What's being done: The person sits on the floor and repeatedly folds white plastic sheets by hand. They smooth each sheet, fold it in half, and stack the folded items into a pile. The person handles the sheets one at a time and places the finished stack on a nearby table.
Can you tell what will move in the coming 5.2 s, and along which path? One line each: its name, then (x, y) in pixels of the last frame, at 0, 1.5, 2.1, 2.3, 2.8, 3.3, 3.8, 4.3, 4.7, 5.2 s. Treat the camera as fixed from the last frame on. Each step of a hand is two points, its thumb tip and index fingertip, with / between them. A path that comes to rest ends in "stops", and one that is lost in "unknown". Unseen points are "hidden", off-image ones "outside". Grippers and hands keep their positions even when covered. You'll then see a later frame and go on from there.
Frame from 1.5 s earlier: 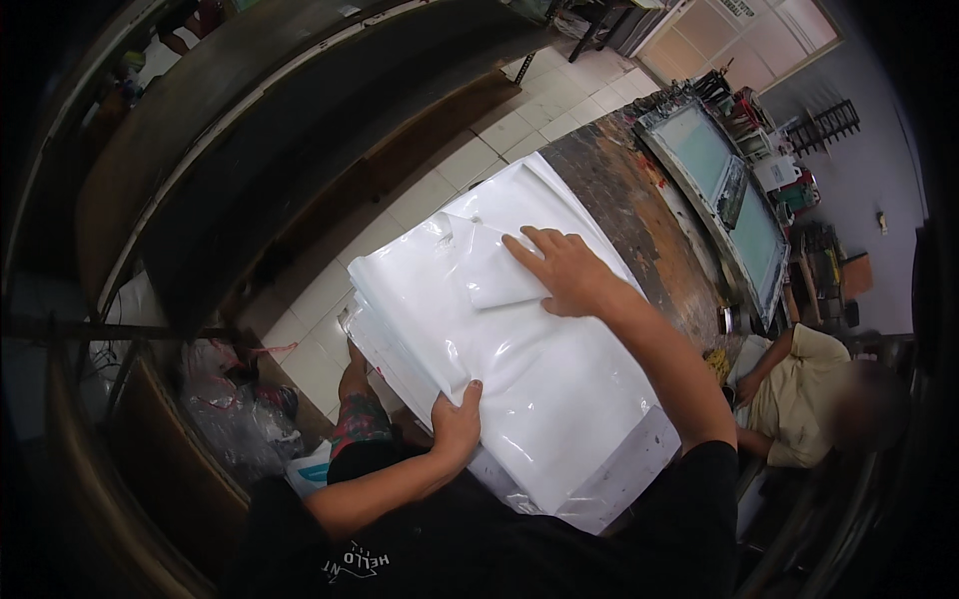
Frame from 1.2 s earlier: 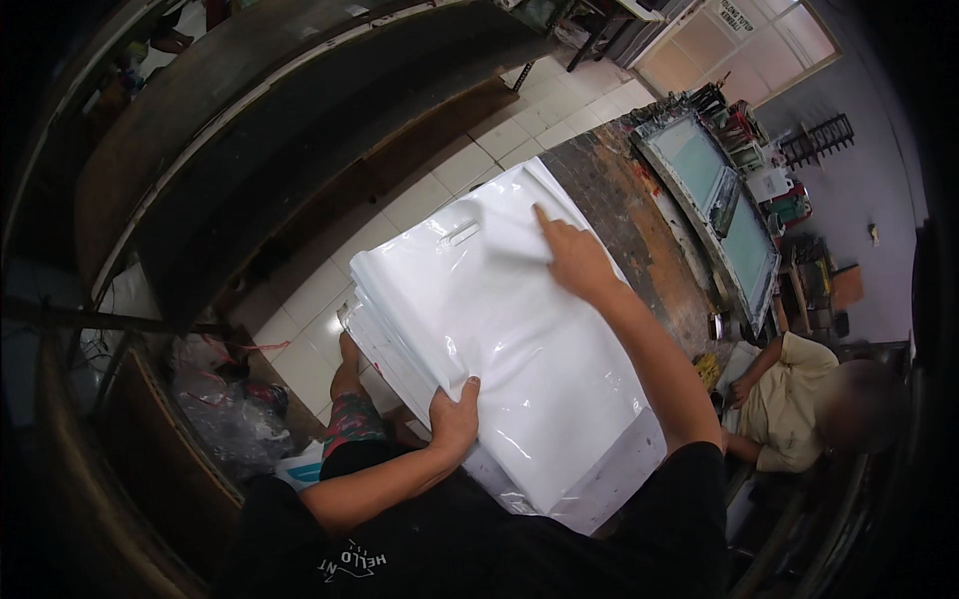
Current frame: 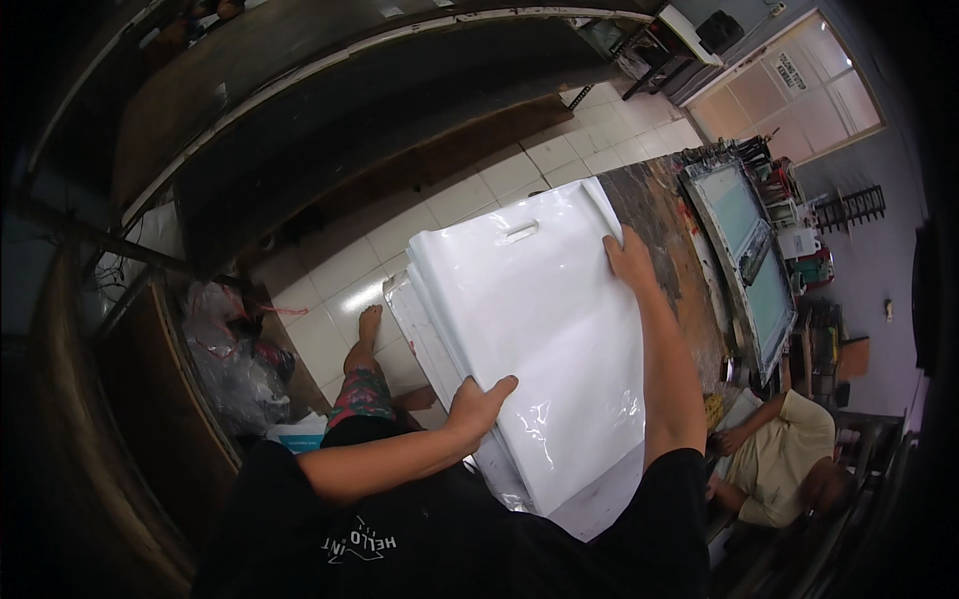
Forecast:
stack of white plastic bags: (542, 332) (558, 351) (557, 348) (556, 349) (553, 348) (555, 348) (556, 344) (552, 344) (555, 356) (561, 372)
left hand: (513, 380)/(504, 383) (506, 219)/(493, 201) (504, 218)/(493, 197) (505, 219)/(496, 198) (507, 222)/(498, 202) (504, 220)/(495, 199) (503, 222)/(494, 198) (503, 223)/(492, 203) (509, 242)/(497, 219) (523, 262)/(508, 237)
right hand: (608, 238)/(621, 228) (604, 442)/(608, 451) (610, 441)/(609, 447) (615, 452)/(613, 455) (613, 452)/(606, 449) (616, 448)/(607, 445) (612, 451)/(608, 445) (611, 450)/(607, 447) (615, 463)/(612, 457) (619, 471)/(614, 466)

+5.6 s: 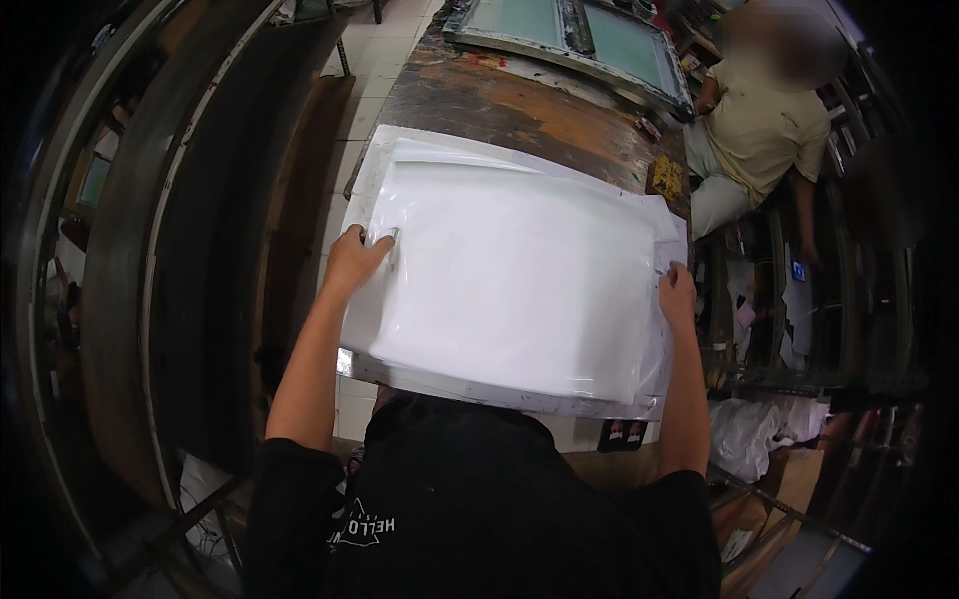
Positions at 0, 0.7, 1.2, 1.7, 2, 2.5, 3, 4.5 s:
stack of white plastic bags: (517, 279) (482, 290) (483, 278) (495, 279) (505, 279) (515, 285) (516, 281) (497, 279)
left hand: (384, 240)/(360, 231) (450, 356)/(451, 361) (446, 345)/(446, 350) (502, 374)/(508, 375) (516, 365)/(515, 363) (524, 365)/(519, 364) (562, 360)/(558, 360) (422, 334)/(426, 334)
right hand: (662, 275)/(669, 262) (505, 169)/(498, 163) (502, 165)/(494, 161) (559, 188)/(551, 174) (562, 186)/(555, 179) (564, 181)/(552, 169) (574, 184)/(563, 174) (476, 156)/(479, 153)

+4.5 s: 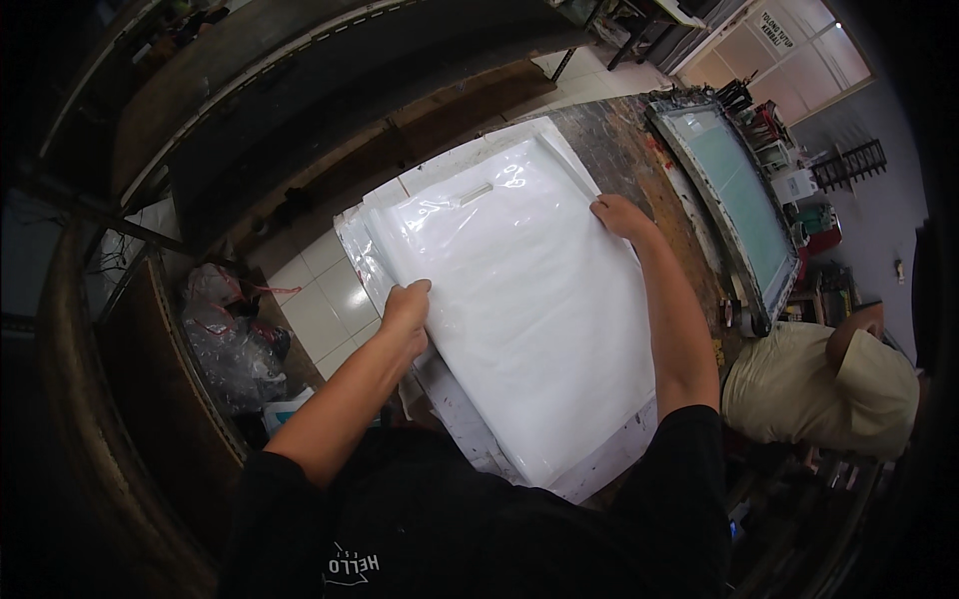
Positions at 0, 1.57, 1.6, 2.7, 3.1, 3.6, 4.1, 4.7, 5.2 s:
stack of white plastic bags: (521, 297) (534, 316) (533, 316) (547, 353) (547, 353) hidden hidden hidden hidden
clear wrapper with teal print: hidden hidden hidden (312, 478) (312, 478) (311, 456) (312, 455) (352, 424) (386, 395)
stack of white plastic bags: hidden hidden hidden (310, 475) (310, 475) (310, 453) (312, 452) (353, 421) (387, 393)
left hand: (427, 279)/(428, 285) (460, 187)/(451, 184) (461, 187)/(452, 184) (309, 424)/(326, 436) (323, 354)/(330, 344) (325, 400)/(332, 395) (329, 417)/(331, 409) (400, 389)/(401, 384) (426, 317)/(422, 317)
right hand: (590, 205)/(593, 207) (586, 442)/(602, 444) (585, 440)/(602, 443) (284, 364)/(285, 366) (302, 381)/(303, 385) (293, 393)/(301, 412) (297, 412)/(296, 414) (315, 385)/(317, 389) (356, 421)/(350, 437)

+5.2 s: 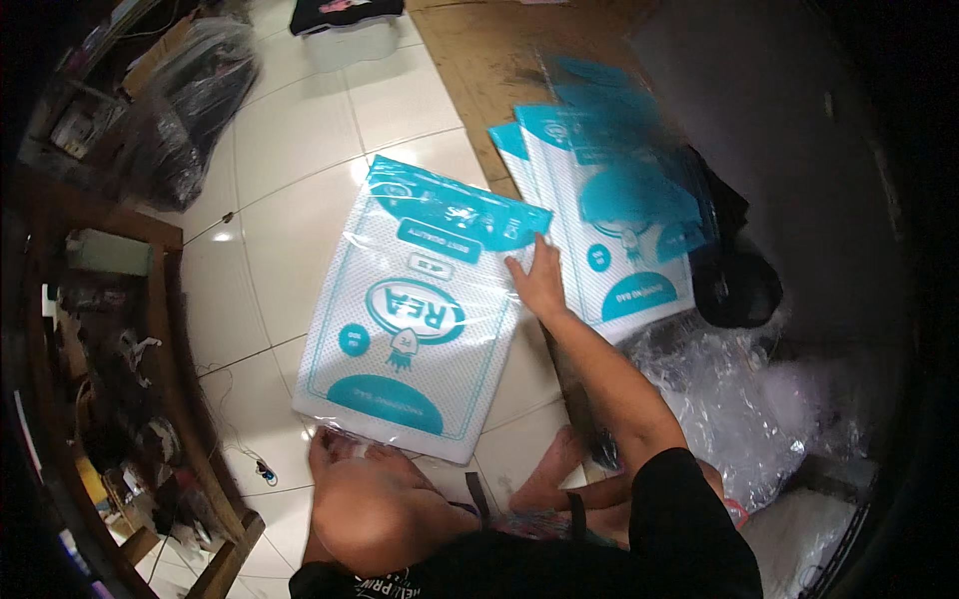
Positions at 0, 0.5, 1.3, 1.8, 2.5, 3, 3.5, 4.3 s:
clear wrapper with teal print: (420, 307) (420, 308) (421, 307) (427, 309) (423, 307) (417, 303) (512, 158) (702, 153)
stack of white plastic bags: (417, 311) (416, 314) (418, 314) (424, 317) (420, 314) (409, 314) (392, 306) (397, 305)
left hand: (313, 425)/(323, 424) (359, 428)/(356, 427) (359, 416)/(358, 405) (374, 410)/(371, 402) (356, 398)/(354, 391) (360, 406)/(358, 395) (327, 405)/(330, 395) (326, 399)/(330, 389)
right hand: (509, 262)/(534, 231) (472, 196)/(480, 180) (488, 190)/(492, 193) (481, 178)/(485, 180) (484, 185)/(490, 184) (483, 176)/(490, 176) (614, 43)/(613, 46) (748, 223)/(751, 221)

